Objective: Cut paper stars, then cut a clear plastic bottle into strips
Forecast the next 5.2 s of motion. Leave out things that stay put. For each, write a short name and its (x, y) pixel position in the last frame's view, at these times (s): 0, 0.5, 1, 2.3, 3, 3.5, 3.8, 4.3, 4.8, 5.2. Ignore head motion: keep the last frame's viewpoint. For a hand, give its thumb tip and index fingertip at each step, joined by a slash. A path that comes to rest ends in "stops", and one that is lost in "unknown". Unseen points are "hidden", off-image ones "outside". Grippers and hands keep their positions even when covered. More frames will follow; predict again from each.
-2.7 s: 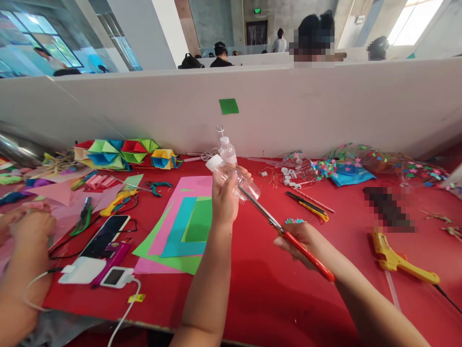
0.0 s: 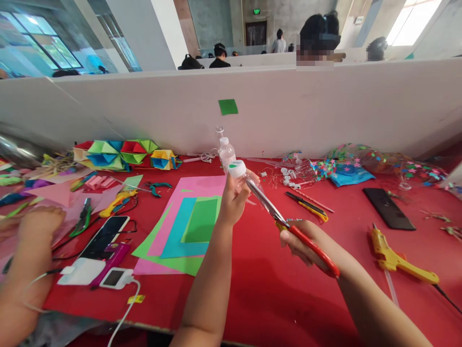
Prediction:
cut clear plastic bottle with white cap: (244, 182) (242, 182) (244, 181) (273, 194) (246, 183) (232, 180) (234, 180) (239, 181) stops
red-handled scissors: (287, 226) (285, 227) (285, 225) (304, 205) (303, 214) (284, 231) stops
left hand: (250, 182)/(250, 174) (252, 185)/(251, 175) (253, 181)/(249, 173) (266, 188)/(272, 172) (247, 172)/(244, 171) (229, 169)/(229, 170) (230, 168)/(229, 170) (238, 169)/(236, 170) stops
right hand: (276, 233)/(290, 248) (272, 235)/(290, 247) (273, 234)/(289, 247) (293, 212)/(300, 218) (287, 225)/(293, 228) (270, 242)/(291, 246) (269, 240)/(293, 246) (272, 238)/(293, 245) stops

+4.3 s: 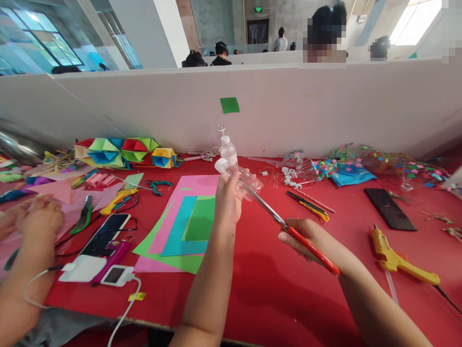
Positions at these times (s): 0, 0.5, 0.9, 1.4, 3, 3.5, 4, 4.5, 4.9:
cut clear plastic bottle with white cap: (241, 180) (242, 180) (240, 179) (237, 178) hidden (252, 181) stops

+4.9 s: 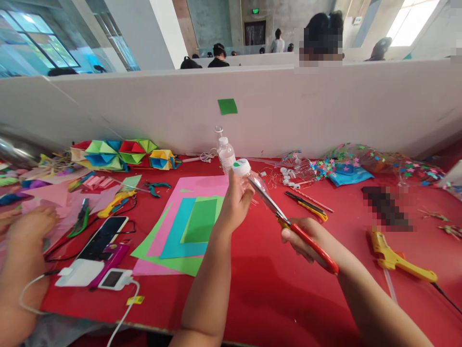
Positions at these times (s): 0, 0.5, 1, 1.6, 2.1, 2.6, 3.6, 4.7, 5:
cut clear plastic bottle with white cap: (249, 181) (250, 182) (235, 179) (241, 179) (240, 181) (231, 179) (239, 181) (237, 181) (241, 180)
red-handled scissors: (289, 224) (289, 224) (289, 225) (290, 219) (293, 221) (299, 227) (288, 227) stops
left hand: (255, 185)/(251, 170) (254, 184)/(250, 170) (240, 174)/(233, 167) (235, 182)/(238, 168) (235, 178)/(236, 168) (231, 170)/(226, 167) (240, 171)/(235, 169) (236, 171)/(231, 168) (240, 172)/(236, 168)
right hand: (275, 232)/(291, 244) (275, 232)/(293, 242) (277, 240)/(297, 245) (277, 230)/(296, 237) (281, 236)/(297, 239) (288, 242)/(303, 248) (276, 242)/(295, 247) (274, 237)/(297, 245) (274, 241)/(293, 248)

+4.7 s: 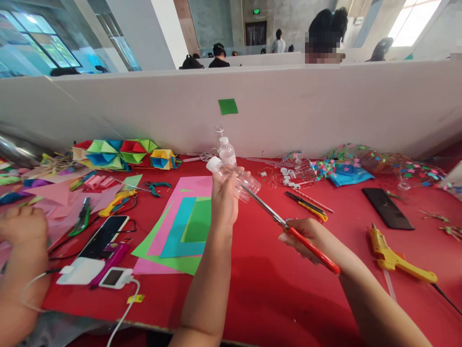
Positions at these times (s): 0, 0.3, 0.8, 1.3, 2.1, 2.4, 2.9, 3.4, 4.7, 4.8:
cut clear plastic bottle with white cap: (237, 180) (241, 180) (243, 181) (249, 183) (251, 183) (250, 182) (248, 182) (246, 181) (253, 186) (255, 186)
red-handled scissors: (287, 227) (285, 227) (288, 227) (289, 225) (289, 225) (289, 225) (288, 225) (291, 225) (299, 204) (301, 200)
left hand: (236, 170)/(231, 168) (241, 172)/(236, 168) (243, 173)/(239, 168) (251, 178)/(249, 171) (256, 182)/(252, 170) (255, 182)/(251, 169) (253, 182)/(251, 170) (252, 183)/(251, 173) (254, 180)/(247, 167) (257, 179)/(250, 166)
right hand: (274, 237)/(297, 244) (274, 240)/(292, 248) (275, 236)/(297, 244) (276, 232)/(293, 246) (275, 233)/(290, 245) (277, 231)/(291, 243) (276, 233)/(291, 246) (277, 233)/(293, 247) (282, 219)/(289, 226) (282, 212)/(289, 220)

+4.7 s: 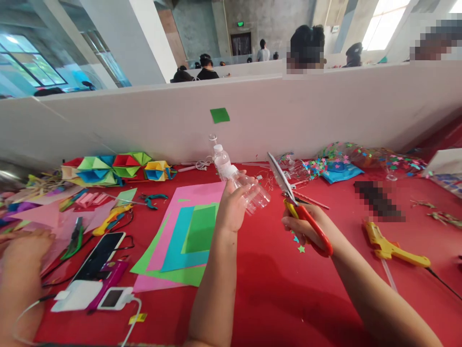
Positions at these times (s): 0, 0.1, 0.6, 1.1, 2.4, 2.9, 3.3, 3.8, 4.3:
cut clear plastic bottle with white cap: (250, 190) (253, 190) (262, 194) (264, 194) (255, 226) (243, 225) (249, 227) stops
red-handled scissors: (295, 203) (297, 199) (295, 195) (291, 198) (296, 253) (296, 269) stops
left hand: (250, 184)/(243, 172) (254, 183)/(246, 171) (259, 199)/(262, 181) (262, 193)/(262, 183) (254, 219)/(252, 217) (243, 215)/(242, 217) (248, 218)/(246, 219) stops
right hand: (281, 219)/(288, 225) (280, 213)/(288, 220) (282, 204)/(292, 209) (280, 205)/(299, 212) (286, 268)/(305, 271) (289, 288)/(307, 286) (287, 281)/(307, 282) (288, 281)/(305, 285) (287, 286)/(305, 284)

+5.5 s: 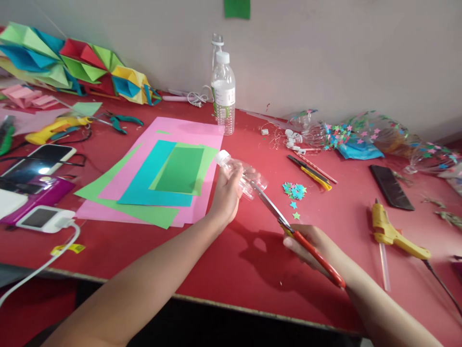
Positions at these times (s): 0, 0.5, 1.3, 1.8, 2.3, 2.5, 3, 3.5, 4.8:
cut clear plastic bottle with white cap: (244, 175) (242, 174) (247, 176) (248, 178) (254, 182) (254, 182) (253, 181) (252, 181) hidden
red-handled scissors: (291, 230) (290, 231) (289, 231) (290, 231) (291, 232) (291, 232) (291, 233) (293, 233) (274, 193)
left hand: (245, 163)/(240, 167) (242, 164)/(236, 161) (249, 170)/(244, 166) (253, 172)/(248, 171) (258, 178)/(255, 174) (257, 178)/(254, 174) (258, 180)/(256, 174) (257, 182)/(255, 173) unknown
right hand: (278, 245)/(300, 250) (276, 244)/(299, 253) (277, 243)/(294, 253) (274, 243)/(296, 251) (277, 244)/(295, 254) (276, 242)/(297, 253) (277, 243)/(293, 256) (275, 244)/(295, 254) (261, 204)/(276, 209)

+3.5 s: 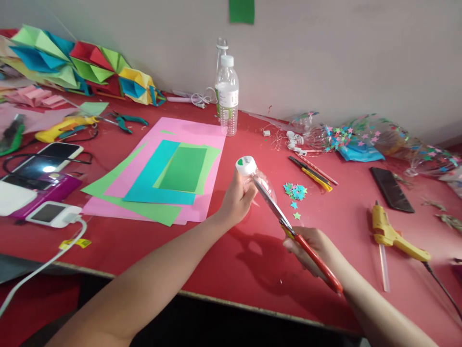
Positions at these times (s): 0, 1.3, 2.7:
cut clear plastic bottle with white cap: (254, 181) hidden (228, 161)
red-handled scissors: (293, 232) (275, 193) (290, 198)
right hand: (276, 243)/(296, 253) (262, 203)/(277, 209) (285, 212)/(302, 218)

